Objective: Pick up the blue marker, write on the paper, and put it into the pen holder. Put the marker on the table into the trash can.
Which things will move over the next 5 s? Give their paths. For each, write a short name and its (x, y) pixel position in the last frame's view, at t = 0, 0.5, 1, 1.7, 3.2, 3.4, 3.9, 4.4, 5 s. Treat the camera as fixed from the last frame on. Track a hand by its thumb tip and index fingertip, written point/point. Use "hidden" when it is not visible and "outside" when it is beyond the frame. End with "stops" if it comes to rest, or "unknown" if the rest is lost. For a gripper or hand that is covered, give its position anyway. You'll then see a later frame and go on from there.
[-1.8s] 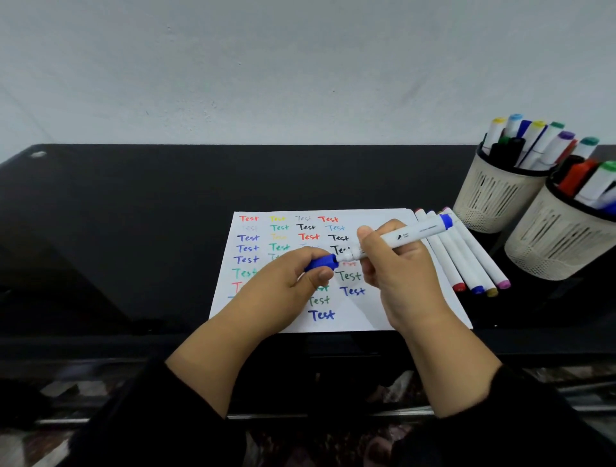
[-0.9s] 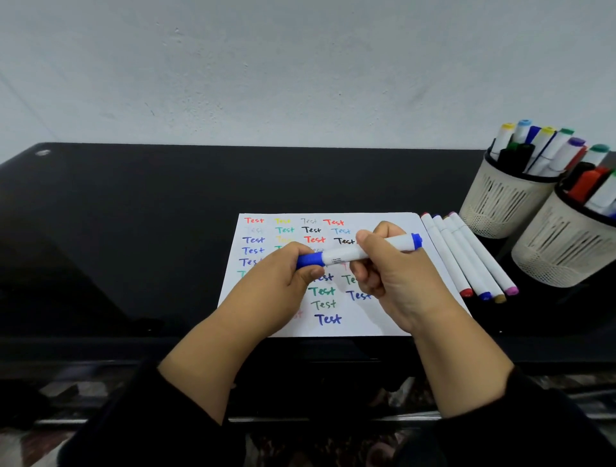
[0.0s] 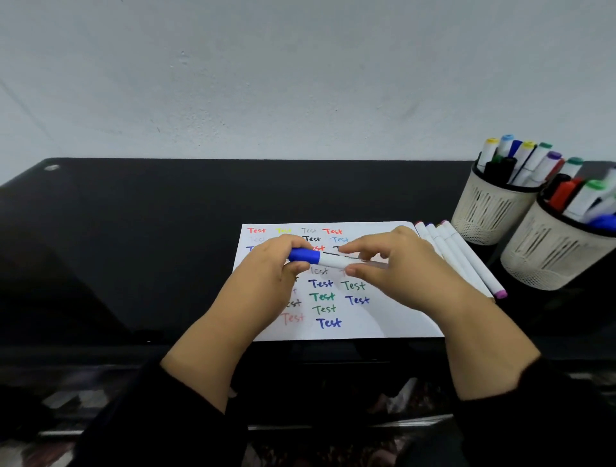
blue-capped white marker: (345, 261) (495, 207) outside (601, 200) (605, 204) (597, 202) (593, 211) stops
left hand: (301, 253)/(312, 242) (383, 263)/(362, 230) (400, 274)/(377, 236) stops
right hand: (343, 266)/(337, 252) (478, 220)/(482, 208) (603, 186)/(612, 190) (584, 205)/outside (605, 199)/outside (605, 194)/(607, 166) (594, 201)/(591, 193) (486, 229)/(495, 220) (445, 256)/(446, 225)

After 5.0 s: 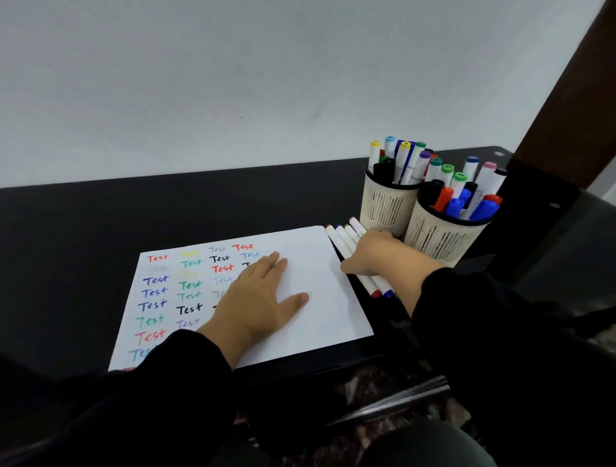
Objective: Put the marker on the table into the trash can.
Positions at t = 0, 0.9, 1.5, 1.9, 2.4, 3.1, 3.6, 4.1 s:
bunch of four white markers: (360, 258) (376, 274) (419, 286) (536, 318) outside outside outside outside
left hand: (305, 286)/(284, 247) (316, 294)/(307, 269) (348, 298)/(345, 276) (421, 315)/(414, 288) (554, 373)/(540, 341) (543, 428)/(531, 403) (536, 443)/(530, 422) (554, 428)/(544, 405)
right hand: (348, 258)/(350, 226) (366, 281)/(362, 254) (407, 302)/(409, 276) (500, 327)/(499, 302) outside outside outside (596, 447)/(590, 441)

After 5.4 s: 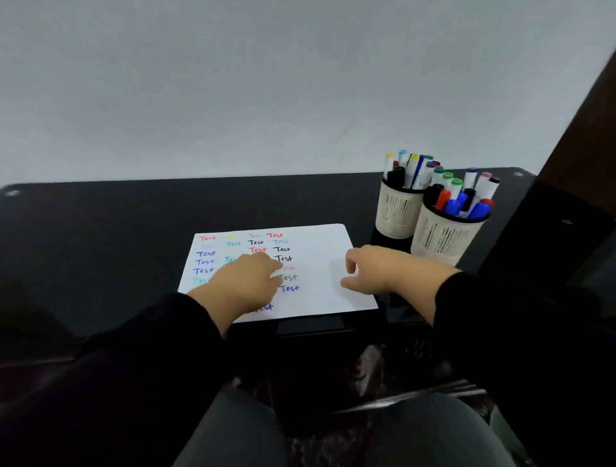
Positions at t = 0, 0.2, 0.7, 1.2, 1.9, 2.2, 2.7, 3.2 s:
white paper with colorful writing: (275, 270) (275, 270) (277, 270) (285, 262) (286, 257) (288, 253) (296, 252) (298, 253)
left hand: (281, 270)/(284, 259) (245, 268)/(233, 244) (222, 264)/(194, 259) (233, 257)/(209, 243) (235, 262)/(214, 253) (242, 260)/(220, 250) (247, 256)/(227, 249) (253, 257)/(231, 251)
right hand: (341, 278)/(350, 270) (333, 271)/(351, 252) (344, 266)/(356, 268) (350, 262)/(360, 262) (356, 271)/(369, 267) (360, 264)/(369, 260) (364, 265)/(374, 263) (367, 260)/(371, 255)

